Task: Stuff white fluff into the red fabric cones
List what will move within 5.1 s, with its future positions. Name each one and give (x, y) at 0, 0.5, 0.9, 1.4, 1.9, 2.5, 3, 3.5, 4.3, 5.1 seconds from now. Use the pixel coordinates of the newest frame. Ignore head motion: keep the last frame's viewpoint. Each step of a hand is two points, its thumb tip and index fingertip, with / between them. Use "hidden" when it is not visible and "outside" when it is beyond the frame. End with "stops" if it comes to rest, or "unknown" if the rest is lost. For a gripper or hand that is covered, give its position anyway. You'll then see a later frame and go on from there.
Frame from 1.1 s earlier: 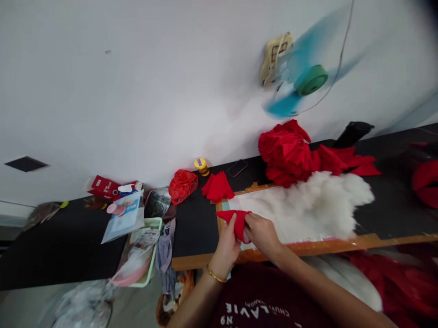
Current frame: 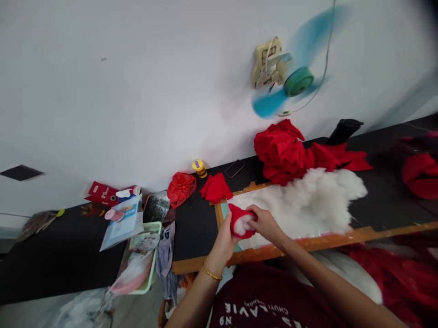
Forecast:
stuffed red fabric cone: (241, 221) (241, 217) (243, 222) (240, 221) (243, 221) (248, 221) (249, 220) (250, 217) (246, 209) (246, 215)
left hand: (233, 212)/(238, 212) (240, 221)/(236, 213) (239, 225)/(238, 219) (239, 226)/(233, 214) (237, 223)/(237, 216) (240, 221)/(240, 216) (242, 222)/(241, 216) (243, 224)/(242, 215) (258, 216)/(247, 203) (251, 218)/(250, 211)
right hand: (251, 221)/(245, 214) (247, 221)/(245, 215) (253, 218)/(253, 223) (248, 221)/(249, 226) (252, 217)/(252, 223) (254, 215)/(256, 223) (257, 212)/(254, 211) (259, 213)/(255, 212) (256, 218)/(255, 211) (253, 218)/(251, 215)

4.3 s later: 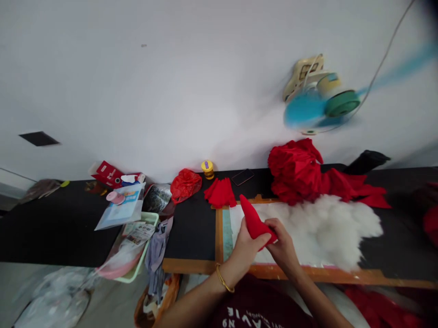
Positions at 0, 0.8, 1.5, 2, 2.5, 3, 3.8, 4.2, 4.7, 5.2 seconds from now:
stuffed red fabric cone: (255, 223) (255, 230) (256, 235) (256, 221) (249, 224) (253, 222) (252, 228) (249, 221) (251, 219) (264, 230)
left hand: (268, 234)/(256, 217) (261, 235)/(258, 226) (256, 225)/(257, 224) (261, 222)/(260, 216) (264, 232)/(260, 223) (266, 224)/(254, 207) (264, 223)/(255, 213) (243, 203)/(249, 207) (249, 208)/(240, 200) (269, 231)/(252, 214)
right hand: (264, 234)/(264, 227) (261, 235)/(260, 231) (265, 236)/(261, 226) (258, 239)/(255, 233) (263, 232)/(256, 224) (253, 240)/(246, 237) (251, 241)/(242, 232) (254, 242)/(245, 241) (264, 233)/(255, 231) (264, 232)/(256, 229)

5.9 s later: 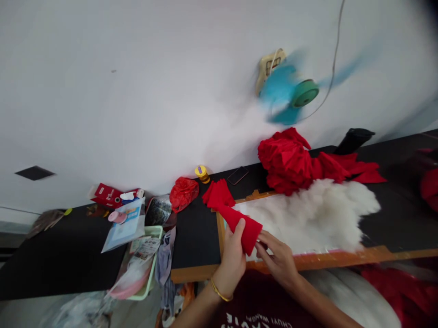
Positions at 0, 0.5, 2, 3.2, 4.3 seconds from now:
stuffed red fabric cone: (243, 226) (247, 230) (242, 222) (245, 226) (241, 217)
left hand: (243, 219)/(240, 214) (251, 227)/(243, 216) (233, 208)/(241, 209) (253, 225)/(248, 219) (242, 212)/(243, 208)
right hand: (257, 243)/(249, 243) (251, 251)/(243, 250) (257, 230)/(246, 226) (250, 244)/(250, 240) (245, 230)/(245, 234)

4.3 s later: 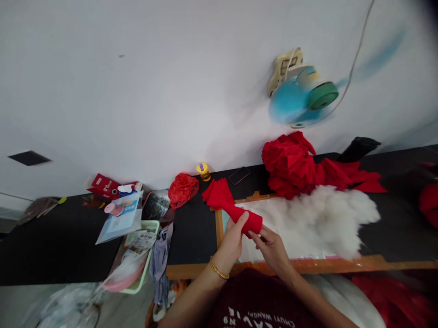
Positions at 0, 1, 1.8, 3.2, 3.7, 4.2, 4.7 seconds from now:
stuffed red fabric cone: (245, 219) (248, 224) (249, 228) (252, 227) (252, 224) (240, 221) (240, 220)
left hand: (247, 214)/(247, 209) (241, 211)/(248, 210) (236, 212)/(244, 209) (253, 219)/(253, 215) (256, 216)/(257, 215) (233, 205)/(240, 207) (237, 210)/(241, 213)
right hand: (249, 232)/(248, 235) (253, 223)/(249, 234) (251, 235)/(251, 241) (251, 235)/(250, 249) (250, 232)/(249, 236) (257, 225)/(250, 220) (248, 232)/(240, 224)

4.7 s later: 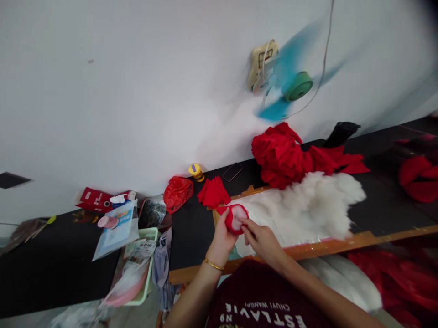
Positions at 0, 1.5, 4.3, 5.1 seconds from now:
stuffed red fabric cone: (235, 218) (242, 227) hidden hidden
flat red fabric cone: hidden hidden (216, 192) (237, 230)
left hand: (231, 208)/(235, 210) (244, 224)/(243, 221) (217, 269)/(216, 270) (239, 239)/(239, 232)
right hand: (243, 228)/(235, 221) (253, 233)/(251, 221) (214, 201)/(210, 200) (260, 209)/(255, 206)

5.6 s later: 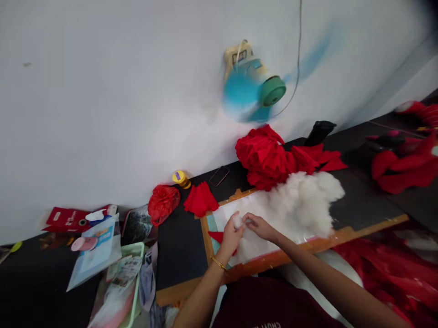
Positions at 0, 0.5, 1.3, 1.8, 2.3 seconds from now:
flat red fabric cone: (220, 239) (226, 241) (222, 247) stops
tuft of white fluff: (239, 221) (239, 229) (233, 239) stops
left hand: (243, 226)/(238, 215) (237, 228)/(234, 222) (235, 237)/(233, 241) (228, 242)/(227, 245) (230, 242)/(230, 247)
right hand: (249, 224)/(243, 222) (252, 228)/(243, 225) (245, 236)/(242, 236) (248, 239)/(244, 237) (238, 241)/(239, 244)

